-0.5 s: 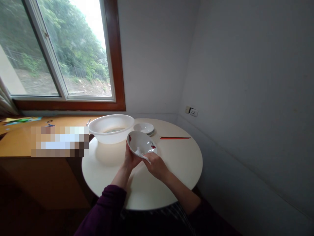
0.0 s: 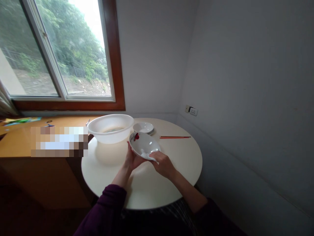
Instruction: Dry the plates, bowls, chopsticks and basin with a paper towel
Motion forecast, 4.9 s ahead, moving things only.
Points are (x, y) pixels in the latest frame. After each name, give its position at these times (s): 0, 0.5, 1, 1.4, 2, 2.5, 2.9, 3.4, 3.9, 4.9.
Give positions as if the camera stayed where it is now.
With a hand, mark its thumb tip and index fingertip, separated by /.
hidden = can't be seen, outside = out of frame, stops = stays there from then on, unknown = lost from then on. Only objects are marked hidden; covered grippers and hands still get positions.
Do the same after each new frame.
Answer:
white bowl with red flower pattern: (145, 146) (141, 148) (147, 151) (148, 151) (144, 148) (139, 146) (140, 148) (134, 147) (136, 146) (140, 145)
white paper towel: (148, 156) (146, 160) (155, 159) (157, 159) (162, 140) (146, 144) (146, 135) hidden hidden (153, 163)
left hand: (133, 140)/(146, 139) (134, 143)/(142, 140) (134, 141)/(145, 141) (138, 145)/(144, 143) unknown
right hand: (149, 159)/(147, 158) (147, 165)/(146, 161) (155, 163)/(155, 164) (158, 158)/(157, 157) (161, 144)/(162, 142) (143, 150)/(145, 144) (144, 130)/(142, 124) (141, 138)/(135, 141) (144, 148)/(139, 145) (149, 152)/(149, 151)

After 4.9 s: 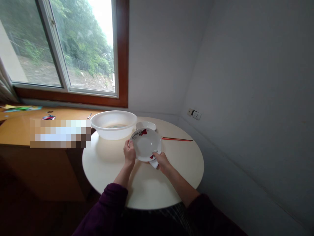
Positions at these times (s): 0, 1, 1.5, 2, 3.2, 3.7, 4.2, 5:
white bowl with red flower pattern: (146, 144) (152, 120) (149, 124) (149, 125) (147, 127) stops
white paper towel: (155, 163) (155, 129) (152, 131) (153, 130) hidden (168, 129) (163, 139) (152, 157)
red chopstick: (177, 140) (177, 140) (177, 140) (177, 140) (177, 140) (177, 140) (170, 143) (158, 149)
dark brown chopstick: (178, 138) (178, 138) (178, 138) (178, 138) (178, 138) (178, 138) (171, 142) (160, 148)
left hand: (132, 140)/(134, 141) (139, 143)/(138, 143) (139, 144)/(139, 143) (140, 144)/(139, 144) (140, 145)/(140, 144) (141, 145)/(140, 145) (140, 147)/(140, 146) (139, 152)/(142, 150)
right hand: (151, 152)/(151, 151) (155, 121)/(154, 122) (152, 124)/(152, 125) (154, 128)/(153, 127) unknown

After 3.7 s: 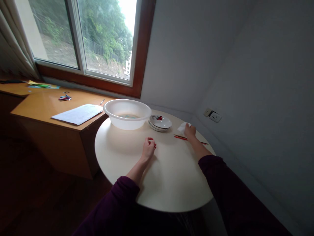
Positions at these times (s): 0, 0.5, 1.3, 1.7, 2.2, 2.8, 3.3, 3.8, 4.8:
white paper towel: (183, 127) (176, 137) (162, 154) (171, 147) (183, 145) (179, 147) (169, 151) (170, 154) (171, 156)
light wooden chopstick: hidden hidden (169, 144) (167, 142) (165, 139) (162, 135) (177, 146) (178, 150) (179, 152)
red chopstick: (189, 140) (184, 143) (176, 149) (172, 152) (178, 153) stops
dark brown chopstick: (191, 139) (186, 142) (176, 147) (170, 149) (175, 149) stops
left hand: (154, 140)/(153, 140) (152, 142)/(153, 141) (151, 146)/(154, 144) (147, 147)/(149, 145) (147, 147)/(150, 148) (150, 139)/(150, 140) (163, 147)/(161, 148) (163, 148)/(162, 151) (168, 150)/(163, 157)

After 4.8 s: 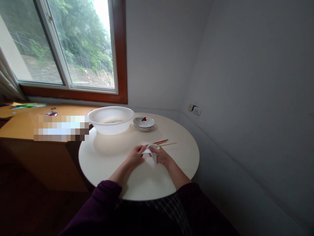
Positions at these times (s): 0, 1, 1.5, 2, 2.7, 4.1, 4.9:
white paper towel: (152, 151) (167, 143) (165, 143) (163, 143) (156, 149) (156, 149) (158, 141)
light wooden chopstick: (158, 146) (151, 141) (149, 137) (149, 139) (137, 140) (149, 149) (151, 147)
left hand: (147, 146)/(145, 154) (139, 140)/(139, 147) (137, 139)/(137, 145) (138, 140)/(138, 146) (138, 139)/(139, 140) (150, 149)/(148, 155) (150, 149)/(146, 156)
right hand: (150, 147)/(149, 147) (166, 139)/(168, 138) (166, 138)/(167, 138) (166, 138)/(165, 138) (153, 145)/(154, 146) (157, 141)/(156, 141) (163, 139)/(162, 135)

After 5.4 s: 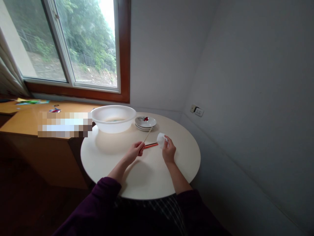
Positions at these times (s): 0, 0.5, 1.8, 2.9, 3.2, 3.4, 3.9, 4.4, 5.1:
white paper towel: (161, 140) (161, 151) (156, 153) (154, 150) (152, 145) (152, 145) (160, 140) (165, 139) (157, 144)
light wooden chopstick: (147, 137) (135, 131) (146, 143) (150, 141) (149, 143) (149, 142) (149, 140) (133, 137) (123, 137)
red chopstick: (152, 146) (152, 146) (154, 151) (159, 138) (158, 138) (158, 139) (159, 143) (152, 143) (138, 140)
left hand: (146, 142)/(144, 148) (134, 139)/(134, 143) (139, 151)/(141, 152) (147, 147)/(146, 150) (144, 151)/(144, 152) (143, 151)/(144, 152) (147, 148)/(142, 151) (141, 140)/(137, 144) (132, 136)/(129, 140)
right hand: (166, 141)/(164, 137) (161, 144)/(158, 144) (153, 150)/(152, 150) (157, 144)/(158, 141) (157, 144)/(155, 140) (155, 146)/(154, 141) (157, 142)/(159, 140) (164, 140)/(166, 139) (155, 144)/(155, 143)

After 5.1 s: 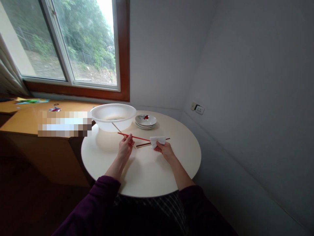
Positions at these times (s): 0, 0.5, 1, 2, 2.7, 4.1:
white paper towel: (158, 142) (148, 151) (149, 151) (157, 143) (156, 144) (168, 138)
light wooden chopstick: (124, 135) (134, 135) (131, 135) (139, 135) (147, 139) (150, 140)
red chopstick: (138, 138) (135, 134) (133, 134) (148, 133) (156, 140) (157, 144)
left hand: (133, 134)/(130, 138) (142, 138)/(141, 139) (138, 135)/(136, 138) (146, 141)/(142, 146) (150, 150)/(148, 152) (152, 148)/(148, 154)
right hand: (155, 142)/(156, 141) (147, 151)/(147, 151) (147, 151)/(147, 149) (155, 143)/(153, 140) (153, 145)/(152, 143) (164, 138)/(168, 137)

